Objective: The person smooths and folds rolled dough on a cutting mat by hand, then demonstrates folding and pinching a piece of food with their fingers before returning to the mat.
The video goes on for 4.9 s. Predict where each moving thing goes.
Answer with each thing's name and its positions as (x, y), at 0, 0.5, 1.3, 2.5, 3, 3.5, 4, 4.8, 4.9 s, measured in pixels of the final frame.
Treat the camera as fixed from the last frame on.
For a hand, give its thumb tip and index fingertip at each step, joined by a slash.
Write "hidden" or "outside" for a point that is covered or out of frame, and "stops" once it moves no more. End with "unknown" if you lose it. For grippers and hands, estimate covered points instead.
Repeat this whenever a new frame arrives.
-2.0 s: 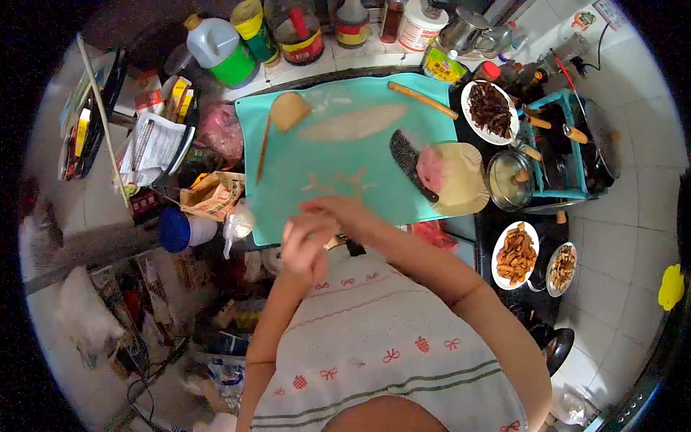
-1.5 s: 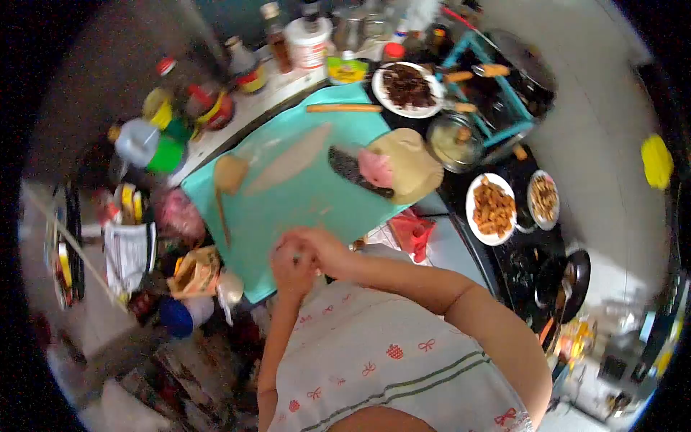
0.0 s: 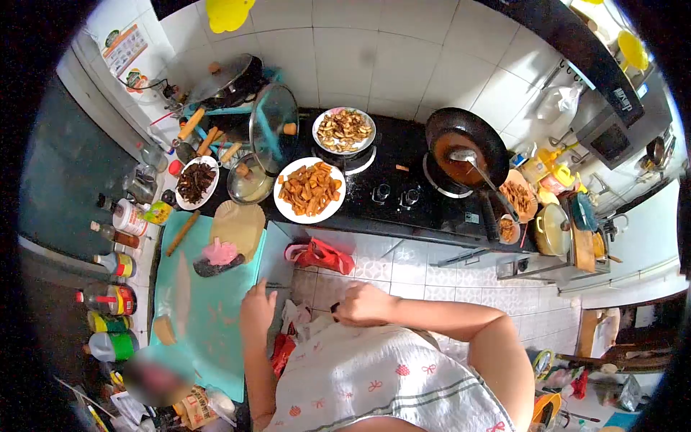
left hand: (274, 294)/(263, 280) (314, 303)/(302, 287) (323, 299)/(312, 284) (257, 272)/(306, 231) (260, 246)/(314, 200) (262, 224)/(321, 179) (330, 258)/(332, 259) (303, 262)/(336, 242) (303, 264)/(338, 245)
right hand: (340, 316)/(352, 311) (375, 280)/(387, 287) (371, 294)/(383, 298) (357, 298)/(373, 299) (337, 312)/(329, 284) (349, 313)/(346, 295) (362, 263)/(364, 262) (409, 233)/(377, 239) (410, 235)/(379, 241)

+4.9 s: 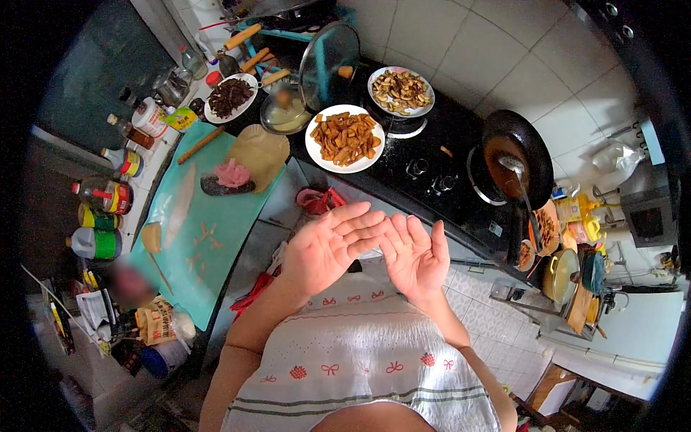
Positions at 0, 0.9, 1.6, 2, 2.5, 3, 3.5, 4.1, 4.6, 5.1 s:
left hand: (316, 213)/(364, 205) (324, 228)/(365, 213) (327, 234)/(370, 216) (335, 238)/(356, 235) (337, 225)/(339, 255) (340, 236)/(337, 247) (351, 247)/(362, 236) (359, 257)/(390, 225) (362, 232)/(370, 228) (359, 230)/(356, 225)
right hand: (444, 223)/(412, 217) (442, 231)/(415, 231) (443, 236)/(417, 235) (444, 237)/(414, 237) (442, 245)/(426, 261) (439, 228)/(424, 260) (433, 224)/(420, 257) (437, 229)/(413, 228) (426, 235)/(387, 235) (419, 242)/(375, 232)

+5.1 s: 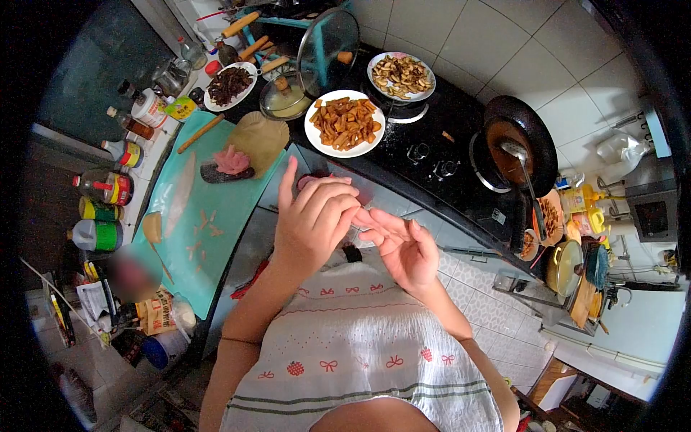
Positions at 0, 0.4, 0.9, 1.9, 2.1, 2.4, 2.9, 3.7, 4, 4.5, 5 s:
left hand: (353, 208)/(350, 203) (341, 198)/(333, 197) (357, 207)/(362, 199) (354, 210)/(358, 202) (351, 210)/(356, 202) (350, 211)/(359, 204) (351, 211)/(359, 204) (348, 206)/(346, 202) (343, 215)/(337, 216) (342, 215)/(340, 213) (363, 245)/(357, 233)
right hand: (417, 221)/(370, 211) (422, 214)/(381, 207) (411, 211)/(370, 210) (404, 207)/(363, 209) (403, 208)/(362, 210) (403, 211)/(363, 212) (403, 210)/(363, 211) (404, 210)/(366, 213) (406, 219)/(377, 225) (367, 246)/(353, 233) (386, 240)/(365, 237)

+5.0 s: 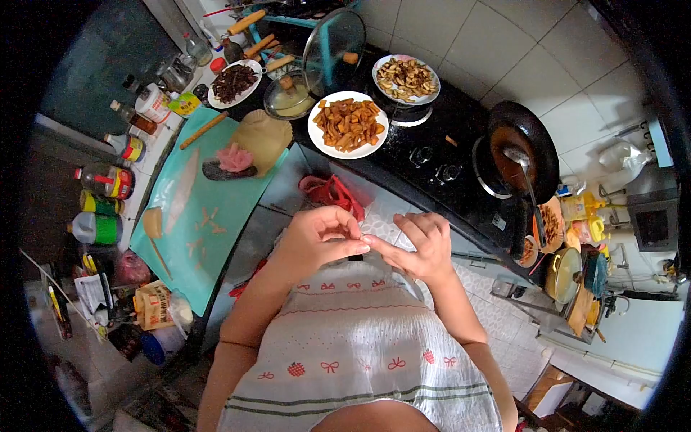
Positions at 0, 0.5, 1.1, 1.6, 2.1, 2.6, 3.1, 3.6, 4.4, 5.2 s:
left hand: (363, 247)/(358, 236) (359, 253)/(357, 244) (360, 242)/(355, 233) (359, 238)/(354, 228) (362, 236)/(356, 230) (357, 228)/(359, 221) (350, 216)/(352, 214) (349, 212)/(354, 209) (347, 210)/(348, 204) (347, 212)/(346, 199)
right hand: (387, 243)/(366, 240) (385, 245)/(367, 243) (391, 240)/(361, 233) (379, 245)/(361, 229) (373, 249)/(363, 228) (372, 252)/(369, 223) (380, 251)/(384, 219) (379, 250)/(382, 220) (426, 228)/(382, 206) (427, 226)/(388, 208)

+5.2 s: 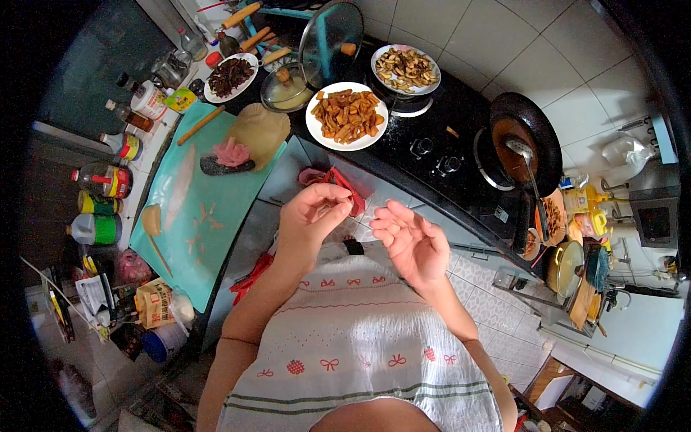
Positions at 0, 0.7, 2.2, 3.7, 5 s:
left hand: (346, 207)/(345, 194) (341, 205)/(342, 204) (355, 217)/(347, 217) (344, 194)/(353, 198) (347, 207)/(347, 216)
right hand: (429, 221)/(389, 203) (431, 218)/(391, 205) (428, 215)/(426, 245) (422, 206)/(420, 234) (430, 217)/(414, 243)

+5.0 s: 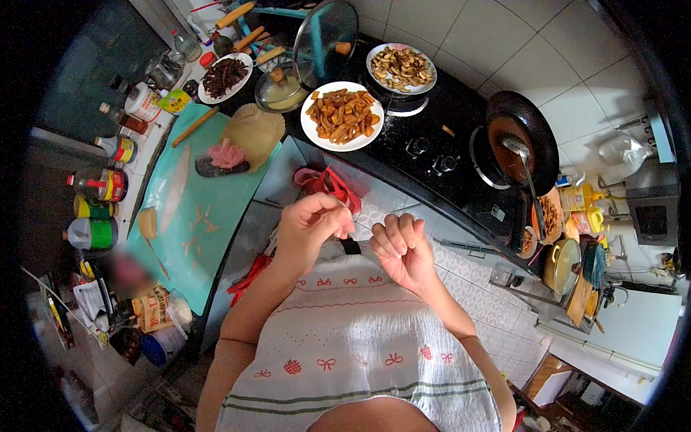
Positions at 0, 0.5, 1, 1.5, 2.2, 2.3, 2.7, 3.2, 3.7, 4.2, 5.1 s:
orange-brown strip of cooked food: hidden hidden hidden hidden hidden hidden hidden hidden (371, 129) (337, 172) (343, 202)
left hand: (343, 211)/(343, 220) (346, 205)/(357, 211) (345, 202)/(340, 208) (341, 203)/(332, 205) (338, 206)/(329, 207) (342, 201)/(333, 203) (330, 209)/(327, 201) (298, 233)/(289, 218) (285, 228)/(276, 217) (308, 184)/(314, 182) (330, 208)/(325, 199)
right hand: (427, 221)/(410, 246) (407, 237)/(398, 246) (368, 229)/(370, 232) (375, 215)/(377, 213) (372, 221)/(378, 224) (368, 216)/(374, 218) (370, 215)/(373, 209) (377, 150)/(379, 138) (375, 131)/(375, 127) (352, 186)/(347, 184) (356, 215)/(357, 197)

